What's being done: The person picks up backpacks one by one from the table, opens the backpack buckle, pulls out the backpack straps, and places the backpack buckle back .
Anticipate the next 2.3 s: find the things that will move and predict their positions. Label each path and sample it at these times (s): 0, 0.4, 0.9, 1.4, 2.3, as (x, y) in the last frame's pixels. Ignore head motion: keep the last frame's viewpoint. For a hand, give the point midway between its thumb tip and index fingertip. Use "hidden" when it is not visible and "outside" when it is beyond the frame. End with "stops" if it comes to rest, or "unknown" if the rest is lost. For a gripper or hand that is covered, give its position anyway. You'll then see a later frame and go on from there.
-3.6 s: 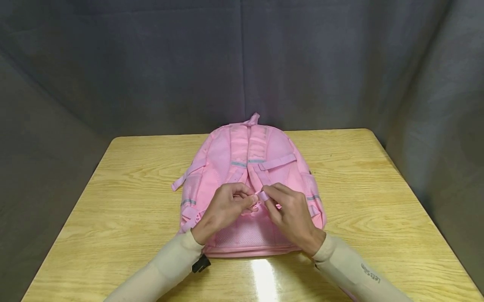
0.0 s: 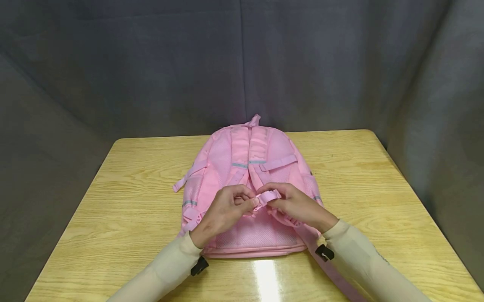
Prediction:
right hand: (263, 198) (266, 200) (268, 199) (270, 197) (277, 195)

